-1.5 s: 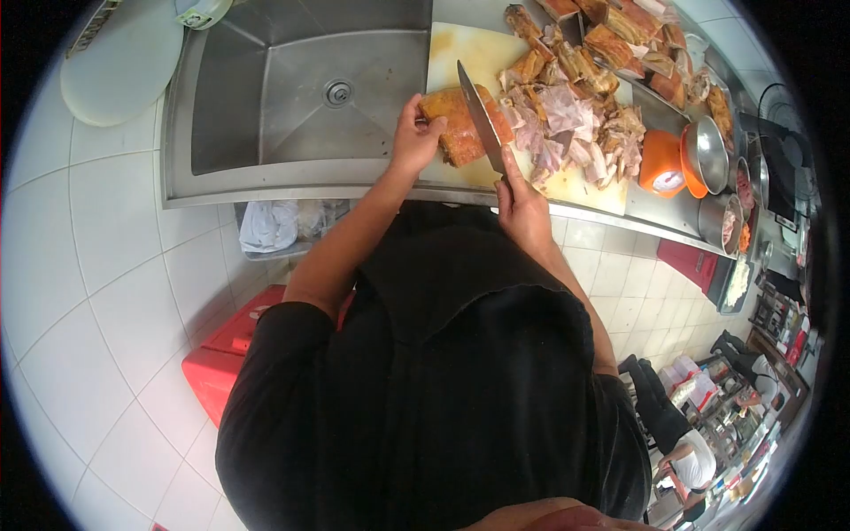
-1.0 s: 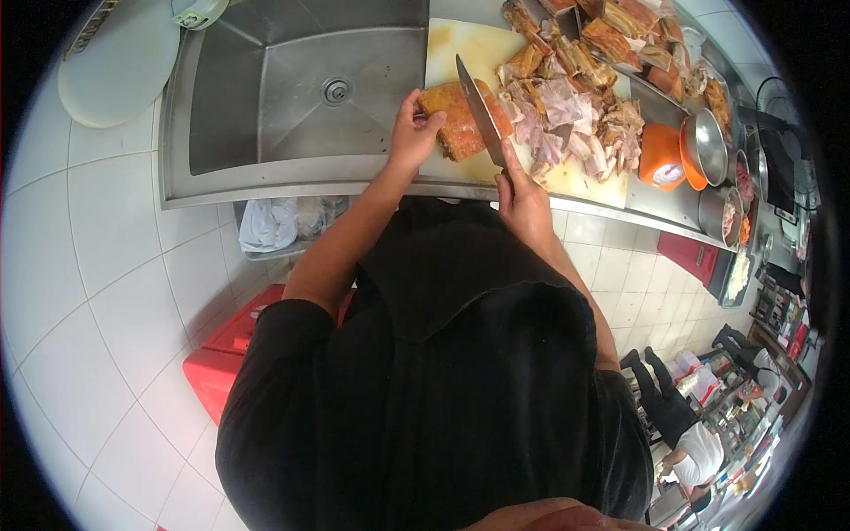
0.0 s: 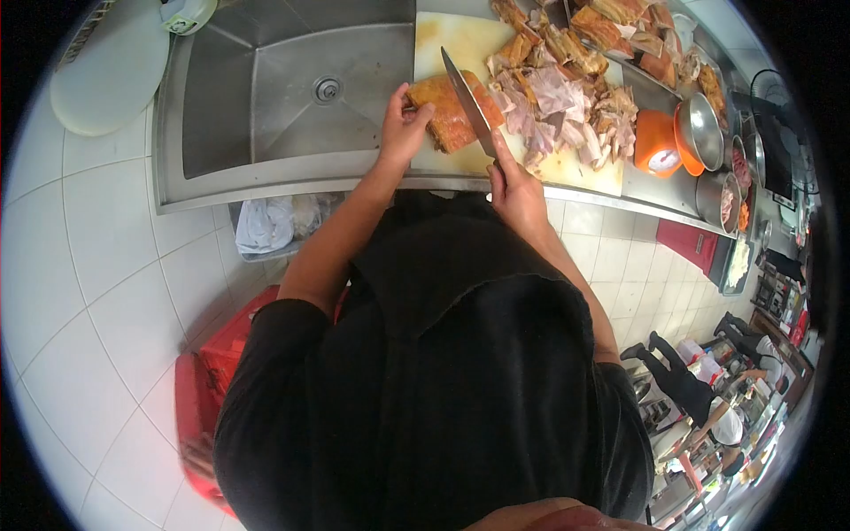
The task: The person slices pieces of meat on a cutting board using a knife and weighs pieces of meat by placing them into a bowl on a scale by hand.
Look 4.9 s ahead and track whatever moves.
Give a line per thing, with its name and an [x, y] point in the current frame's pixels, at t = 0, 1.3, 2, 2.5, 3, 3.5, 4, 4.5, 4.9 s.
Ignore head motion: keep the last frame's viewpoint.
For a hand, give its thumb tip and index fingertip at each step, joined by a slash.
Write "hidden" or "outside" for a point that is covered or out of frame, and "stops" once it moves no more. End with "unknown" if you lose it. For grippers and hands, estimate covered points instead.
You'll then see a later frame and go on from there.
kitchen knife: [473, 109] [478, 136] [466, 120] [443, 94] [465, 115] [477, 137] [479, 125] [511, 138] [591, 135]
roast pork belly piece: [454, 110] [459, 111] [461, 108] [459, 108] [472, 123] [473, 123] [469, 120] [446, 120] [430, 113]
left hand: [431, 105]/[406, 86] [449, 114]/[418, 84] [446, 113]/[423, 83] [445, 111]/[420, 81] [459, 124]/[435, 92] [456, 124]/[435, 90] [452, 122]/[427, 88] [472, 130]/[430, 94] [452, 102]/[405, 76]
right hand: [492, 171]/[498, 130] [497, 200]/[500, 160] [495, 177]/[486, 130] [476, 135]/[460, 96] [490, 157]/[482, 117] [495, 179]/[490, 132] [498, 180]/[498, 133] [535, 194]/[531, 149] [591, 192]/[602, 152]

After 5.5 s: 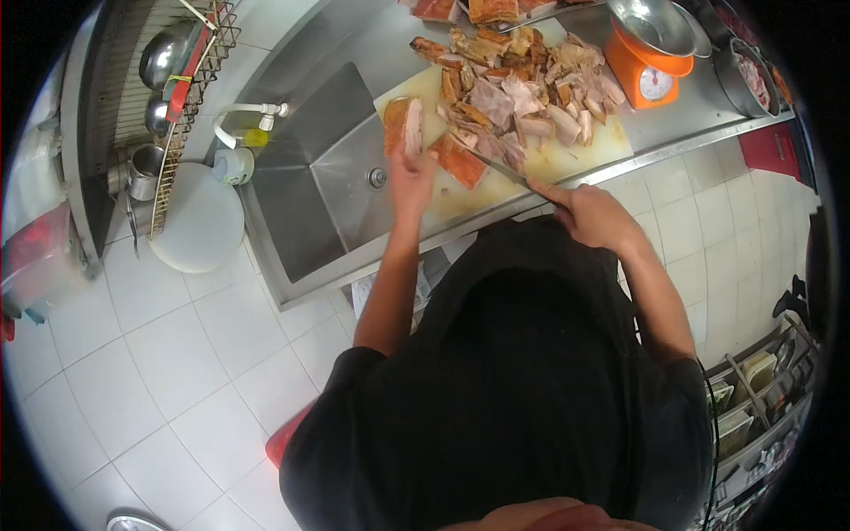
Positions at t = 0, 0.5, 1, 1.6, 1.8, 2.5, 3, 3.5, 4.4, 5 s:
kitchen knife: [498, 166] [514, 173] [512, 187] [481, 171] [472, 169] [458, 178] [458, 179] [460, 180] [453, 180] [442, 167]
roast pork belly piece: [458, 159] [450, 173] [446, 176] [450, 181] [450, 181] [450, 181] [452, 180] [457, 178] stops
left hand: [435, 158]/[399, 140] [436, 168]/[417, 162] [438, 175]/[408, 162] [433, 183]/[410, 160] [415, 184]/[402, 168] [422, 182]/[416, 170] [439, 177]/[434, 165] [449, 177]/[448, 167] stops
right hand: [562, 214]/[531, 179] [564, 214]/[537, 173] [558, 217]/[529, 183] [523, 204]/[502, 169] [514, 203]/[493, 168] [503, 214]/[479, 180] [501, 214]/[478, 180] [505, 216]/[482, 183] [493, 212]/[472, 180] [476, 185]/[453, 160]

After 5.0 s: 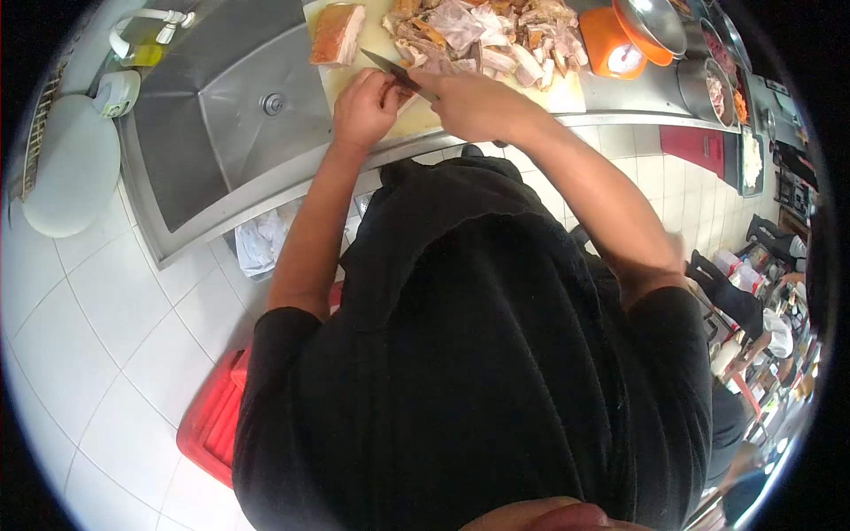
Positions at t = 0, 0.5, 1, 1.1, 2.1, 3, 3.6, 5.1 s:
kitchen knife: [398, 74] [411, 89] [402, 78] [411, 83] [478, 84] [426, 81] [490, 64] [631, 119]
roast pork belly piece: [397, 97] [395, 97] [401, 98] [394, 100] [360, 101] [371, 109] [376, 101] [652, 19]
left hand: [395, 89]/[391, 82] [397, 92]/[393, 86] [402, 91]/[397, 82] [407, 99]/[397, 83] [343, 95]/[347, 89] [363, 105]/[362, 98] [363, 95]/[368, 87] [671, 28]/[667, 1]
right hand: [440, 100]/[413, 69] [452, 125]/[430, 88] [445, 139]/[428, 95] [449, 135]/[435, 90] [508, 138]/[506, 92] [463, 129]/[449, 89] [511, 124]/[510, 75] [624, 171]/[634, 136]

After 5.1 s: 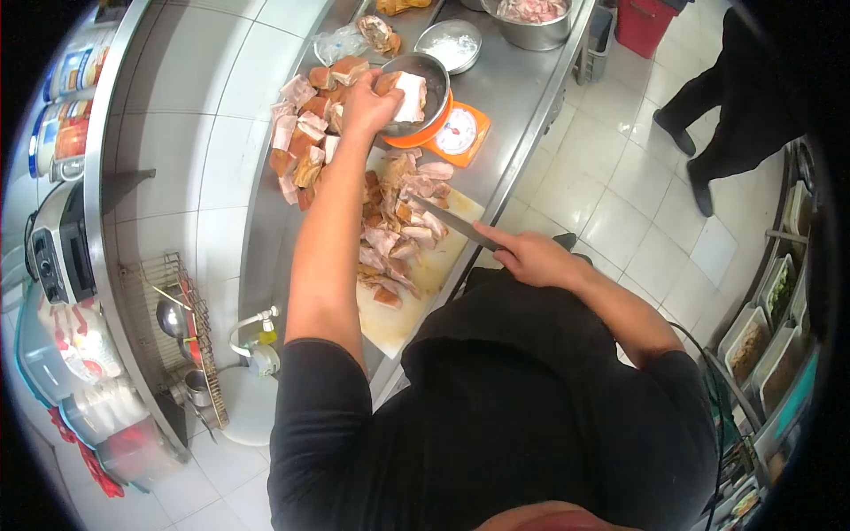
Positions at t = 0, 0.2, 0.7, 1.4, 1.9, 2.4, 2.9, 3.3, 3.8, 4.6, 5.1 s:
kitchen knife: [454, 223] [462, 220] [453, 224] [451, 229] [402, 305] [386, 314] [356, 336] [355, 340] [350, 342] [358, 341] [360, 333]
roast pork belly piece: [402, 96] [407, 99] [406, 97] [402, 102] [315, 206] [382, 324] [372, 339] [376, 338] [378, 333] stops
left hand: [401, 91]/[377, 72] [406, 95]/[381, 74] [415, 98]/[383, 77] [398, 98]/[370, 77] [295, 218]/[290, 202] [374, 332]/[372, 330] [369, 337]/[355, 335] [369, 334]/[361, 332] [372, 330]/[365, 329] stops
right hand: [498, 259]/[476, 225] [501, 255]/[481, 220] [493, 255]/[472, 223] [491, 259]/[468, 227] [439, 301]/[411, 292] [415, 314]/[394, 304] [387, 339]/[361, 330] [385, 343]/[361, 334] [369, 342]/[353, 334] [373, 339]/[357, 333] [384, 334]/[363, 326]

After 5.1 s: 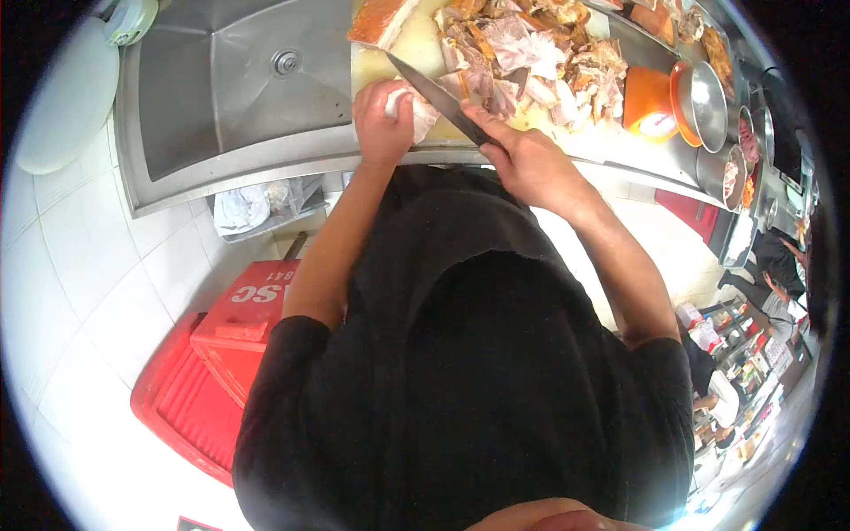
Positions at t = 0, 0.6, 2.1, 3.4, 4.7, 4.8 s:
kitchen knife: [441, 101] [432, 87] [446, 91] [568, 131] [650, 213] [649, 216]
roast pork belly piece: [413, 114] [417, 110] [419, 115] [489, 96] [713, 120] [721, 135]
left hand: [410, 97]/[403, 87] [410, 97]/[404, 88] [406, 96]/[400, 86] [453, 80]/[443, 54] [703, 107]/[722, 87] [710, 125]/[728, 98]
right hand: [489, 150]/[466, 105] [477, 129]/[451, 89] [482, 138]/[466, 100] [568, 184]/[585, 141] [624, 251]/[646, 222] [627, 256]/[647, 226]

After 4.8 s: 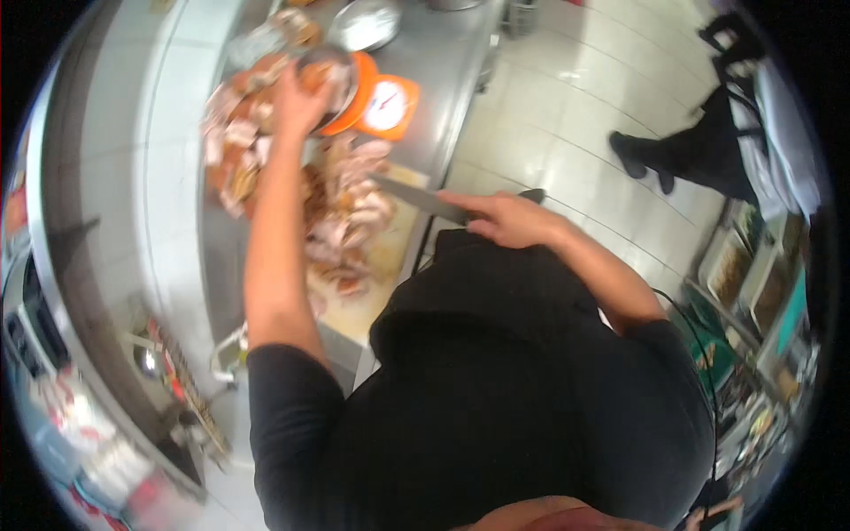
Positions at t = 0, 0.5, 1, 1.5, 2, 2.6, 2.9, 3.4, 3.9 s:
kitchen knife: [422, 200] [410, 210] [397, 214] [389, 220] [390, 205] [396, 196] [374, 203] [346, 320] [335, 302]
roast pork belly piece: [301, 301] [301, 301] [301, 301] [301, 301] hidden hidden hidden [296, 298] [318, 317]
roast pork belly piece: [323, 82] [322, 85] [316, 91] [318, 92] [239, 104] [239, 118] [239, 132] hidden hidden
left hand: [331, 82]/[293, 61] [331, 81]/[289, 62] [310, 86]/[281, 81] [328, 91]/[292, 80] [236, 101]/[221, 102] [252, 123]/[236, 120] [234, 220]/[223, 219] [306, 302]/[285, 304] [328, 332]/[306, 321]
right hand: [473, 230]/[442, 194] [463, 234]/[428, 202] [453, 230]/[417, 201] [438, 233]/[402, 205] [441, 223]/[411, 194] [444, 217]/[417, 187] [424, 225]/[394, 195] [370, 306]/[348, 306] [364, 301]/[341, 295]

